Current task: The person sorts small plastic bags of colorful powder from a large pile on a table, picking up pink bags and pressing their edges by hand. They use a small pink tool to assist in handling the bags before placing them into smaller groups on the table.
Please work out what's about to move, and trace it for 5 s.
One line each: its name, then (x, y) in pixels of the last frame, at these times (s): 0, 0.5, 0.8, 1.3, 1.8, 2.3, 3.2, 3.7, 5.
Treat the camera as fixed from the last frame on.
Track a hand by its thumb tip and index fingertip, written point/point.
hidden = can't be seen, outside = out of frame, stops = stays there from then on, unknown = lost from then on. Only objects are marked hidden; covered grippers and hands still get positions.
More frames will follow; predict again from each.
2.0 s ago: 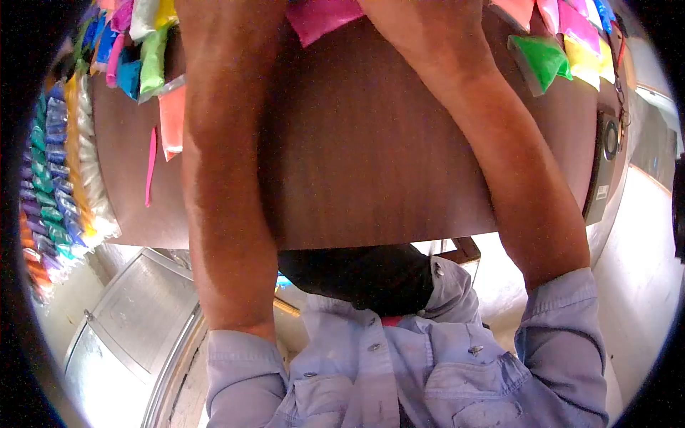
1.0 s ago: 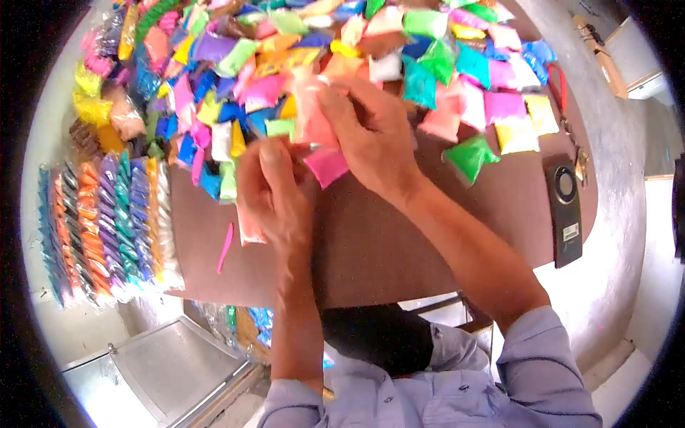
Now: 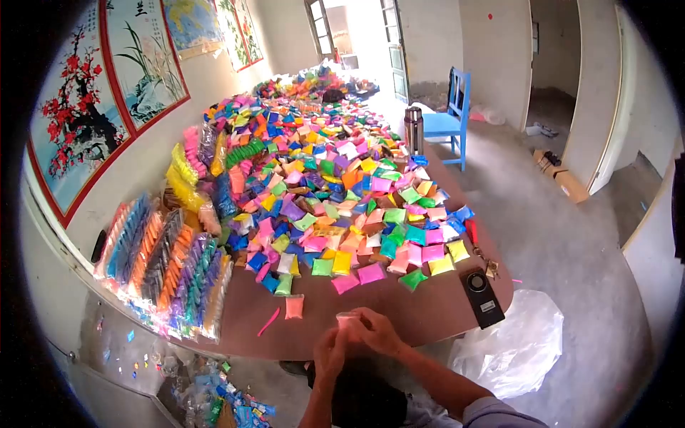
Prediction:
small salmon-pink powder bag: (349, 325) (343, 331) (345, 336) (346, 340) (336, 334) (338, 332) (344, 329) stops
right hand: (351, 321)/(348, 314) (346, 329)/(345, 322) (346, 334)/(343, 328) (346, 334)/(343, 330) (341, 335)/(341, 328) (340, 339)/(342, 330) (344, 333)/(346, 328) (346, 331)/(347, 326) (348, 326)/(347, 322)

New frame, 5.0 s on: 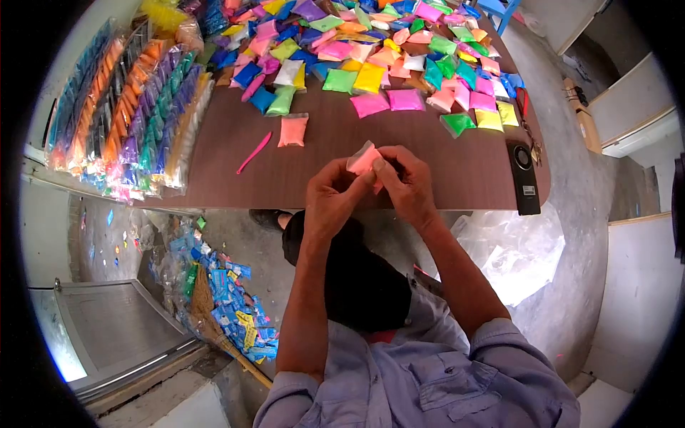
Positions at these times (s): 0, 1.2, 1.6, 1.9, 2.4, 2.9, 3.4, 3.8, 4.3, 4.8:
thin pink plastic tool: (255, 153) (255, 153) (255, 153) (260, 149) (254, 165) (253, 167) (332, 162) (339, 160) (358, 156) (347, 161)
left hand: (369, 172)/(366, 168) (372, 182)/(363, 185) (304, 160)/(289, 151) (252, 159)/(246, 151) (252, 167)/(248, 167) (249, 171)/(245, 176) (330, 167)/(326, 163) (336, 159)/(334, 154) (352, 152)/(350, 151) (342, 159)/(338, 157)
right hand: (376, 163)/(373, 157) (380, 163)/(378, 158) (370, 163)/(374, 156) (366, 159)/(371, 147) (368, 179)/(370, 161) (391, 183)/(392, 166) (372, 191)/(366, 163) (370, 187)/(365, 163) stops

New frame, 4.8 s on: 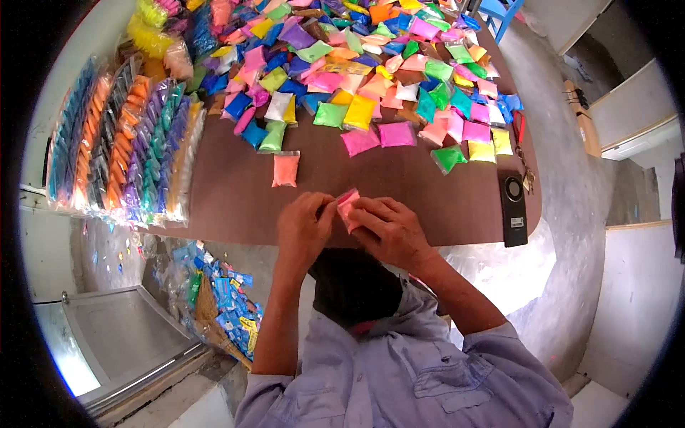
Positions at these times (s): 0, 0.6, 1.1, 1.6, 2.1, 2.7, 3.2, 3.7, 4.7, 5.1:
thin pink plastic tool: (338, 201) (338, 206) (342, 206) (351, 188) (336, 196) (328, 200) (333, 206) (338, 214) (336, 219) (330, 219)
left hand: (333, 205)/(329, 202) (329, 213)/(326, 210) (335, 210)/(332, 207) (345, 188)/(340, 188) (327, 198)/(325, 195) (323, 205)/(320, 204) (326, 211)/(324, 209) (329, 220)/(326, 217) (328, 227)/(325, 226) (325, 227)/(321, 225)

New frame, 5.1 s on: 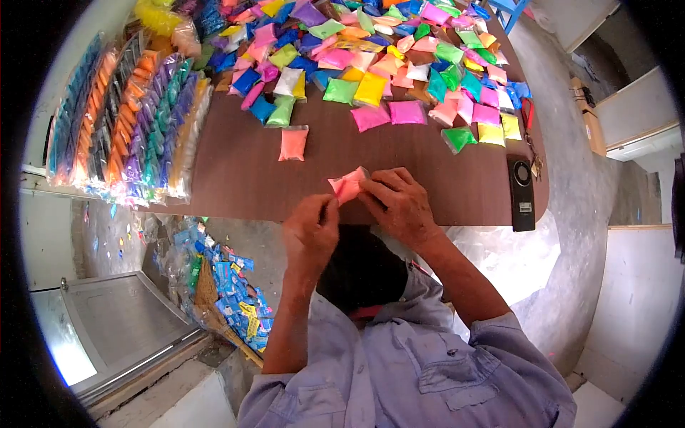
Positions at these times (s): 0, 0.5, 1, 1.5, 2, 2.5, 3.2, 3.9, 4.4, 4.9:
thin pink plastic tool: (338, 193) (320, 191) (333, 190) (348, 181) (349, 179) (350, 182) (343, 188) (337, 184) (345, 183) (332, 187)
left hand: (333, 201)/(329, 199) (314, 202)/(310, 201) (327, 199)/(324, 198) (341, 189)/(338, 189) (342, 184)/(339, 186) (343, 190)/(340, 192) (336, 196)/(332, 196) (334, 190)/(329, 192) (342, 187)/(336, 190) (327, 192)/(323, 191)
right hand: (365, 197)/(365, 183) (365, 197)/(366, 184) (357, 195)/(357, 179) (354, 197)/(359, 178) stops

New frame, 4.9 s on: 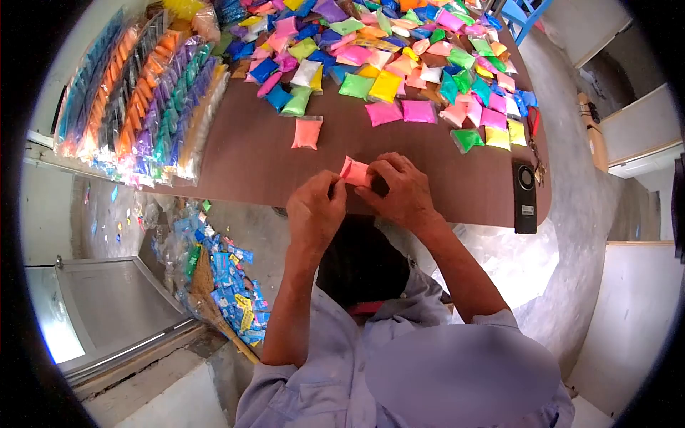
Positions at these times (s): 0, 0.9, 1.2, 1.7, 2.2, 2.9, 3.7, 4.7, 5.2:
small salmon-pink powder bag: (355, 172) (358, 178) (361, 182) (363, 181) (367, 180) (367, 180) (364, 176) stops
thin pink plastic tool: (344, 175) (320, 178) (346, 187) (336, 174) (350, 166) (352, 162) (371, 186) (341, 172) (359, 182)
left hand: (338, 180)/(334, 179) (316, 186)/(314, 186) (341, 195)/(339, 194) (333, 185)/(331, 184) (345, 173)/(342, 175) (346, 167)/(340, 168) (363, 192)/(358, 191) (338, 182)/(333, 183) (351, 189)/(346, 188)
right hand: (362, 188)/(372, 169) (372, 173)/(379, 177) (376, 169)/(382, 175) (384, 170)/(383, 165) (385, 170)/(389, 164) stops

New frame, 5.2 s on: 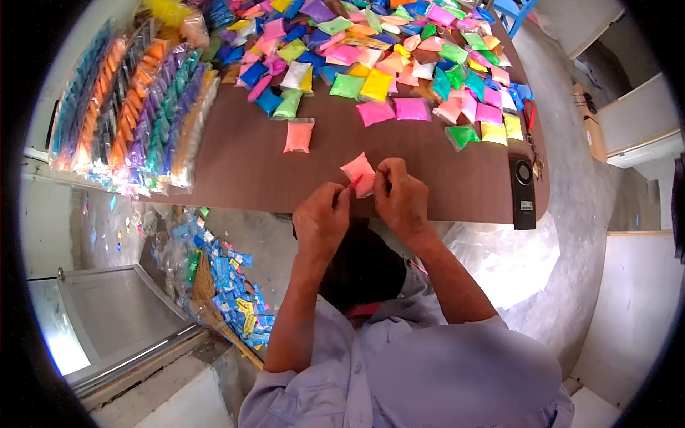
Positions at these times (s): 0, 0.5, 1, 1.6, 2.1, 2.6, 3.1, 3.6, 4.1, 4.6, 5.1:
thin pink plastic tool: (353, 184) (363, 186) (347, 175) (349, 173) (341, 166) (331, 171) (329, 169) (342, 161) (339, 169) (343, 180) (344, 185)
left hand: (345, 192)/(340, 190) (355, 192)/(352, 190) (344, 183)/(338, 183) (344, 180)/(340, 181) (337, 172)/(333, 176) (325, 180)/(323, 181) (324, 177)/(322, 178) (337, 168)/(334, 166) (334, 173)/(329, 175) (339, 187)/(334, 187) (339, 194)/(334, 194)
right hand: (378, 172)/(384, 168) (380, 172)/(386, 168) (378, 172)/(384, 167) (378, 173)/(383, 168) (380, 172)/(386, 167) (366, 196)/(370, 176) (345, 215)/(342, 195) (369, 194)/(365, 176) stops

